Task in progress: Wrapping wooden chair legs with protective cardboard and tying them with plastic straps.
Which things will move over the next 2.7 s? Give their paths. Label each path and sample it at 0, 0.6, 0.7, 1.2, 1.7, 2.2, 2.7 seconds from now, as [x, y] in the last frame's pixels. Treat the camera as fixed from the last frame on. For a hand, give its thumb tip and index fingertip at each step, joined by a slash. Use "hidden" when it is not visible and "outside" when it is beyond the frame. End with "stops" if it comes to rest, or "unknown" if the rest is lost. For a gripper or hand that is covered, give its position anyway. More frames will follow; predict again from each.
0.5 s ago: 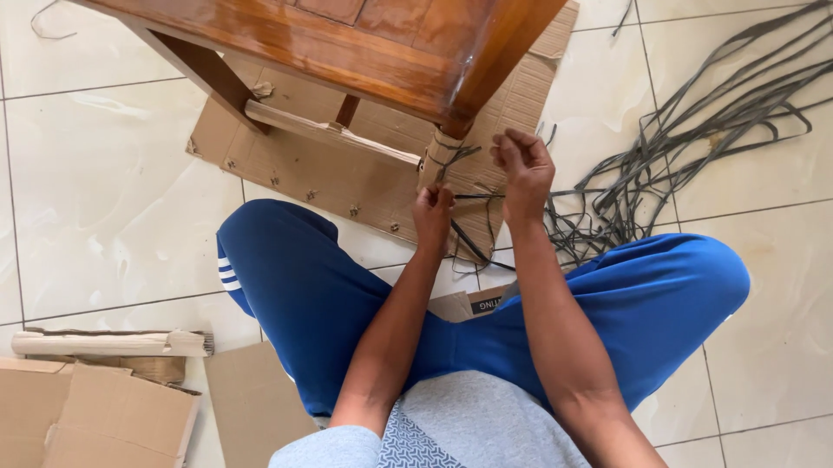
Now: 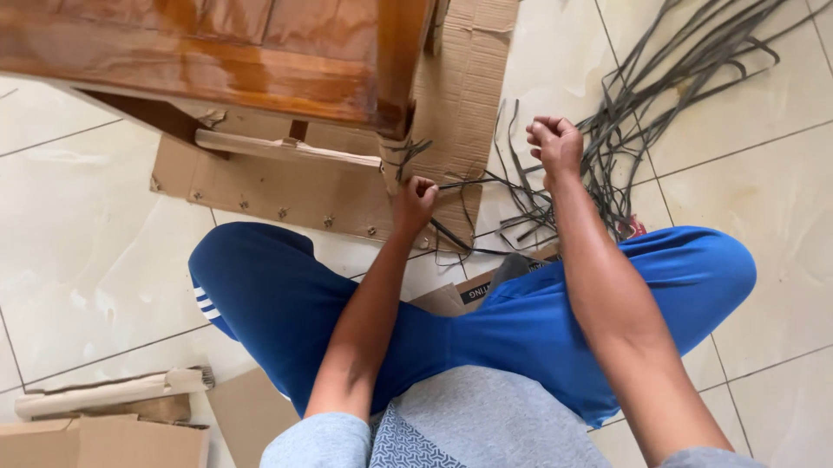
short thin dark plastic strap: [463, 202] [472, 201] [471, 206] [467, 199] [454, 191] [499, 141] [419, 157]
left hand: [438, 188]/[432, 186] [440, 200]/[437, 195] [439, 199]/[437, 195] [458, 188]/[457, 197] [449, 182]/[445, 187] [403, 188]/[394, 187] [396, 198]/[387, 162]
right hand: [534, 124]/[538, 119] [468, 227]/[467, 223] [467, 222]/[472, 219] [468, 193]/[466, 193] [472, 200]/[471, 198] [507, 143]/[511, 150] [421, 160]/[417, 162]

